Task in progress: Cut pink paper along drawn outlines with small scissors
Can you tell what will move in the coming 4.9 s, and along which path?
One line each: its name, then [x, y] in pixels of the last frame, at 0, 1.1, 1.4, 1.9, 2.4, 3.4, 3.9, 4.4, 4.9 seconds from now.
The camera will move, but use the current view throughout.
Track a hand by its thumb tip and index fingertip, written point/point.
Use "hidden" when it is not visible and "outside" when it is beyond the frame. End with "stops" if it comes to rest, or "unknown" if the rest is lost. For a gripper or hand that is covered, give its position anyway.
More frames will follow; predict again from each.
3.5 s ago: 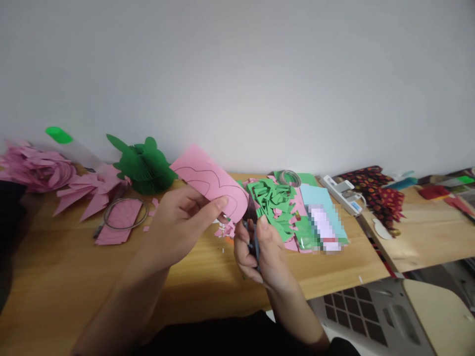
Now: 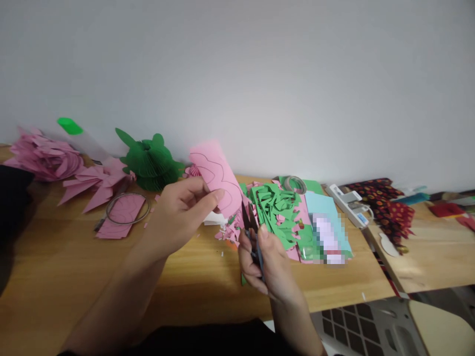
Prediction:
pink paper with drawn outlines: hidden [230, 190] [231, 190] [231, 189] [234, 192] [241, 196] stops
small dark scissors: [253, 237] [259, 230] [258, 227] [257, 229] [256, 229] stops
right hand: [258, 225]/[246, 252] [264, 215]/[249, 246] [263, 216]/[249, 245] [263, 219]/[250, 247] [261, 220]/[252, 249] [260, 224]/[252, 253] stops

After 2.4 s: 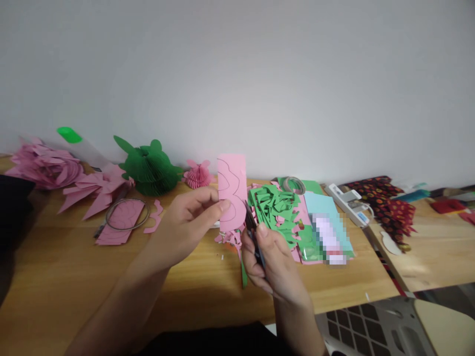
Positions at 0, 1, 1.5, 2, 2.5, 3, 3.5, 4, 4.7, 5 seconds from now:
pink paper with drawn outlines: [230, 195] [237, 199] [237, 199] [238, 200] [238, 201] [237, 202] [240, 205] stops

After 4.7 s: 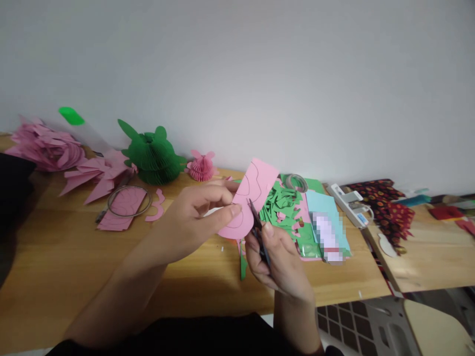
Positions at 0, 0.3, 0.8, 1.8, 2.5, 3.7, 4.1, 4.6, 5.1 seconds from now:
pink paper with drawn outlines: [247, 198] [248, 200] [250, 202] [240, 213] [244, 200] [243, 195] hidden hidden hidden
small dark scissors: [258, 229] [257, 230] [257, 236] [253, 240] [271, 248] [262, 234] [258, 226] stops
left hand: [240, 206]/[235, 224] [239, 206]/[235, 224] [240, 206]/[231, 226] [233, 206]/[224, 222] [242, 199]/[240, 215] [243, 200]/[241, 225] unknown
right hand: [263, 222]/[254, 251] [263, 223]/[254, 252] [265, 226]/[258, 256] [260, 232]/[257, 261] [270, 213]/[253, 250] [262, 207]/[250, 235] [261, 206]/[250, 234] [261, 210]/[250, 236] [261, 212]/[251, 239]

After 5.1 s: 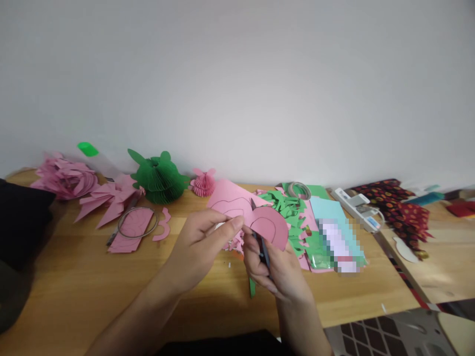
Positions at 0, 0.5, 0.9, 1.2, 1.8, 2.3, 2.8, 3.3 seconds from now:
pink paper with drawn outlines: hidden [247, 217] [250, 224] [250, 224] [249, 223] [247, 224] [243, 227] [244, 233]
small dark scissors: [260, 242] [262, 248] [258, 216] [258, 215] [258, 219] [259, 225] [259, 234] [260, 239]
right hand: [261, 225]/[254, 253] [259, 227]/[256, 259] [254, 232]/[267, 272] [253, 233]/[268, 272] [261, 227]/[260, 262] [267, 226]/[264, 270] [264, 230]/[265, 273] [264, 231]/[264, 271]

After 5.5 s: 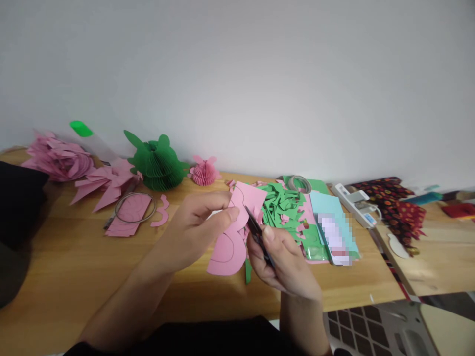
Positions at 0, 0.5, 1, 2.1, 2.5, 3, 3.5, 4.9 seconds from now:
pink paper with drawn outlines: [236, 228] [238, 228] [238, 231] [235, 232] [237, 231] [237, 230] [228, 194] [239, 220]
small dark scissors: [258, 233] [258, 234] [258, 234] [259, 235] [259, 235] [259, 235] [269, 236] [263, 235]
left hand: [233, 208]/[216, 230] [235, 208]/[218, 231] [236, 213]/[217, 234] [235, 213]/[210, 229] [237, 212]/[214, 232] [236, 213]/[212, 230] [221, 182]/[218, 203] [243, 212]/[249, 233]
right hand: [265, 226]/[261, 260] [266, 225]/[260, 258] [266, 225]/[261, 259] [268, 225]/[263, 260] [265, 226]/[262, 259] [267, 223]/[262, 258] [276, 218]/[266, 257] [247, 246]/[259, 254]

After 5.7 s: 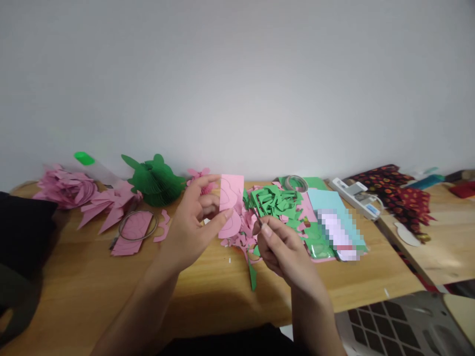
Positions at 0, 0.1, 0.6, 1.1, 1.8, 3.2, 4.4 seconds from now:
pink paper with drawn outlines: [231, 205] [230, 207] [230, 225] [236, 241] [235, 238] [227, 236] [222, 245]
small dark scissors: [261, 222] [264, 229] [257, 243] [257, 239] [257, 236] [257, 242] [254, 264]
left hand: [233, 211]/[224, 181] [233, 208]/[221, 181] [234, 213]/[228, 221] [239, 219]/[234, 237] [237, 218]/[233, 238] [226, 214]/[225, 228] [232, 244]/[236, 249]
right hand: [261, 224]/[260, 239] [266, 221]/[262, 241] [261, 234]/[250, 257] [260, 225]/[248, 255] [260, 226]/[255, 255] [260, 233]/[254, 257] [251, 276]/[252, 274]

